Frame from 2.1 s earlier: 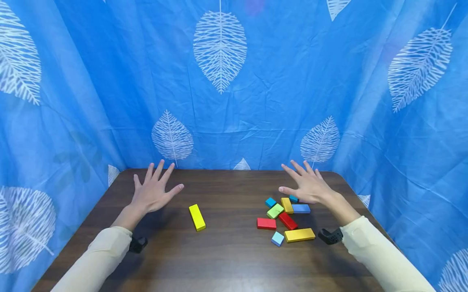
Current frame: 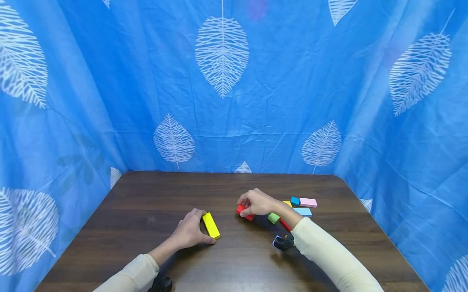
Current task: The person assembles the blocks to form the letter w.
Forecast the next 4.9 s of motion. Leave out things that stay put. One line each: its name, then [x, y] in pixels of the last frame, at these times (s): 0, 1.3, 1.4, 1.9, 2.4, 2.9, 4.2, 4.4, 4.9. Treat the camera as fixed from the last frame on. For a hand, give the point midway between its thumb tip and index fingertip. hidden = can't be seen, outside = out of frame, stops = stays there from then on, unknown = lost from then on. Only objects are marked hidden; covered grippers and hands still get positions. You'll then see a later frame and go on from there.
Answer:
red rectangular block: [244, 212] [219, 206] [217, 207] [211, 205] [210, 206] [208, 206] [202, 207] stops
right hand: [241, 212] [221, 207] [221, 208] [214, 206] [213, 204] [209, 204] [202, 207] [202, 208] [207, 202]

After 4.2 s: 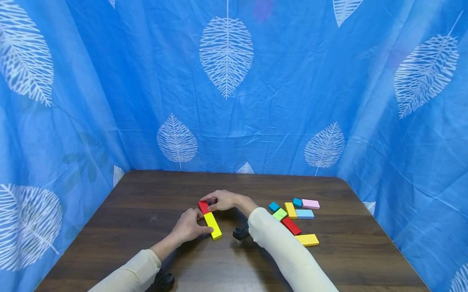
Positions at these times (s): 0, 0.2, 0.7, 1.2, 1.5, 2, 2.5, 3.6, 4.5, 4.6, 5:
light blue square block: [280, 245] [280, 245] [280, 245] [280, 245] [280, 245] [280, 245] [280, 245] [280, 243] [263, 234] [260, 234] [249, 235]
left hand: [209, 226] [209, 226] [209, 227] [209, 214] stops
right hand: [204, 207] [204, 208] [209, 202] [231, 195] [249, 194] [264, 204] [271, 213] [280, 248] [264, 237] [261, 237] [249, 238]

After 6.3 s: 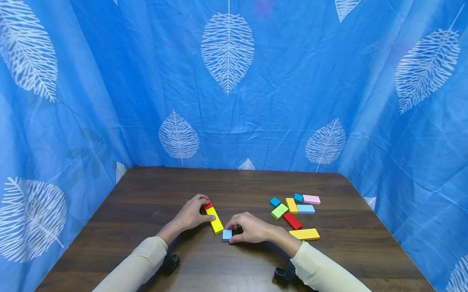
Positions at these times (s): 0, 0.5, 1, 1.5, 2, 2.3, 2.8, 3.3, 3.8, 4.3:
right hand: [228, 238] [227, 238] [227, 238] [239, 230] [253, 221] [260, 218] [273, 213] [281, 211] [280, 214] [277, 211]

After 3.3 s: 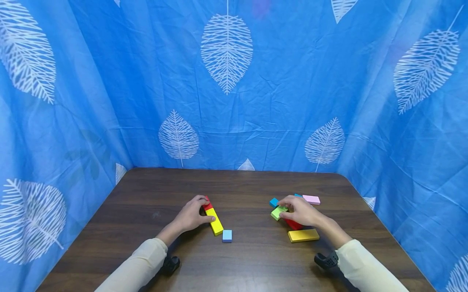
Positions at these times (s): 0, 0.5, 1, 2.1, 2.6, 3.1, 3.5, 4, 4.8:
light green block: [278, 213] [279, 211] [276, 210] [244, 217] [236, 220] stops
right hand: [280, 211] [279, 214] [276, 211] [243, 219] [235, 222] [235, 221] stops

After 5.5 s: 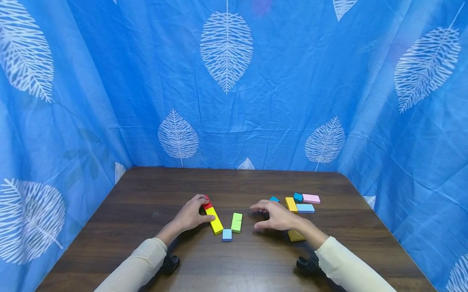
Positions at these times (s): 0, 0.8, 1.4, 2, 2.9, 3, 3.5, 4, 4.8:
red rectangular block: [292, 219] [292, 219] [290, 221] [284, 221] [258, 213] [257, 213] [249, 207] [241, 203] [238, 206]
right hand: [254, 218] [283, 218] [291, 222] [284, 222] [258, 214] [257, 213] [248, 208] [241, 203] [239, 204]

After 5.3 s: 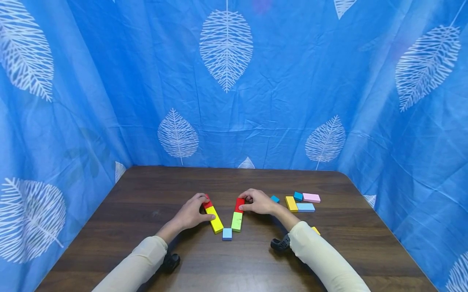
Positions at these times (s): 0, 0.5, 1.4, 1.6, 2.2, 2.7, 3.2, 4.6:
teal square block: [275, 199] [275, 199] [275, 199] [275, 199] [275, 199] [275, 199] [274, 199] [250, 198]
left hand: [214, 211] [214, 211] [213, 211] [214, 210] [240, 217] stops
right hand: [240, 204] [240, 205] [241, 202] [244, 201] [264, 193] [276, 196] [274, 201] [249, 198]

